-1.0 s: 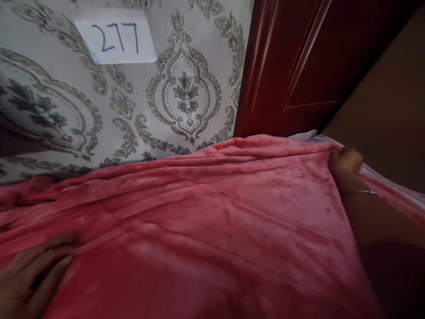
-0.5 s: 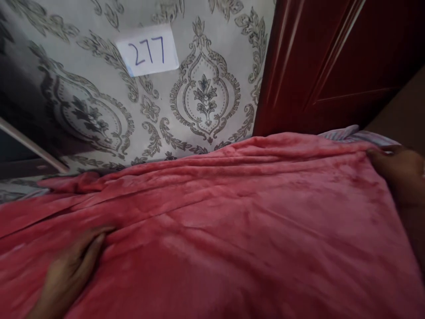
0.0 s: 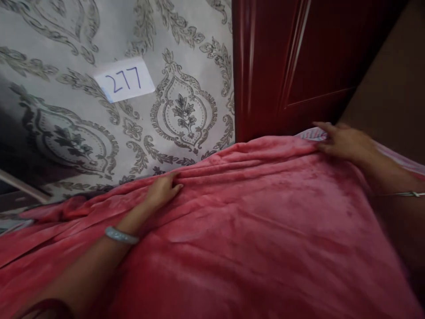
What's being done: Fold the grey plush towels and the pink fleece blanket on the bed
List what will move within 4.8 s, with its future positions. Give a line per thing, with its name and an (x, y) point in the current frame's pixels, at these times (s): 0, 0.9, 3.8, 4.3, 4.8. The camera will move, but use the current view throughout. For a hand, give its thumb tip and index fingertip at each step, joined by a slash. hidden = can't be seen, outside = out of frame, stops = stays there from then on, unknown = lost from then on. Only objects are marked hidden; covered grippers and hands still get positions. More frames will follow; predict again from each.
pink fleece blanket: (212, 235) (225, 232) outside outside outside
left hand: (177, 184)/(178, 174) (197, 194)/(199, 177) unknown
right hand: (312, 145)/(313, 128) (294, 149)/(291, 138) unknown

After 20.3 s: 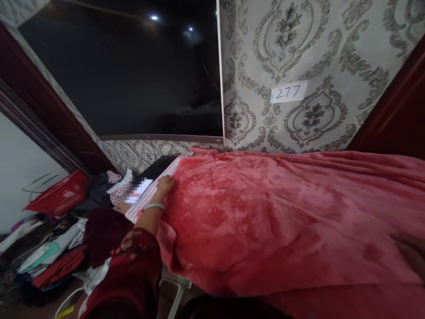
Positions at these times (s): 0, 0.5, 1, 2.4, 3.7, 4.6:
pink fleece blanket: (286, 222) (288, 224) (293, 230) (275, 225) (275, 206) (276, 219)
left hand: (173, 180)/(171, 178) (172, 171)/(171, 173) (173, 170)/(170, 168) (163, 161)/(163, 160) (221, 161)/(219, 164) (218, 171)/(212, 175)

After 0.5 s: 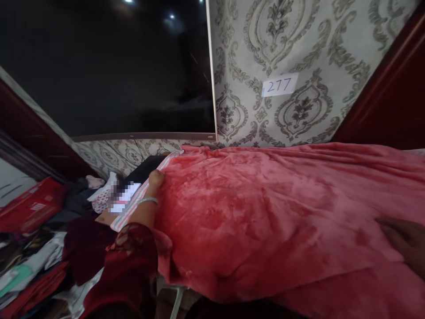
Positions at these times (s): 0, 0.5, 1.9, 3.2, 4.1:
pink fleece blanket: (282, 217) (288, 222) (273, 221) (272, 201) (274, 215)
left hand: (162, 173)/(161, 174) (163, 172)/(159, 169) (151, 163)/(151, 161) (216, 160)/(214, 162) (212, 170)/(206, 174)
right hand: (381, 224)/(374, 224) (383, 225)/(374, 224) (240, 185)/(238, 186) (373, 196)/(363, 182) outside

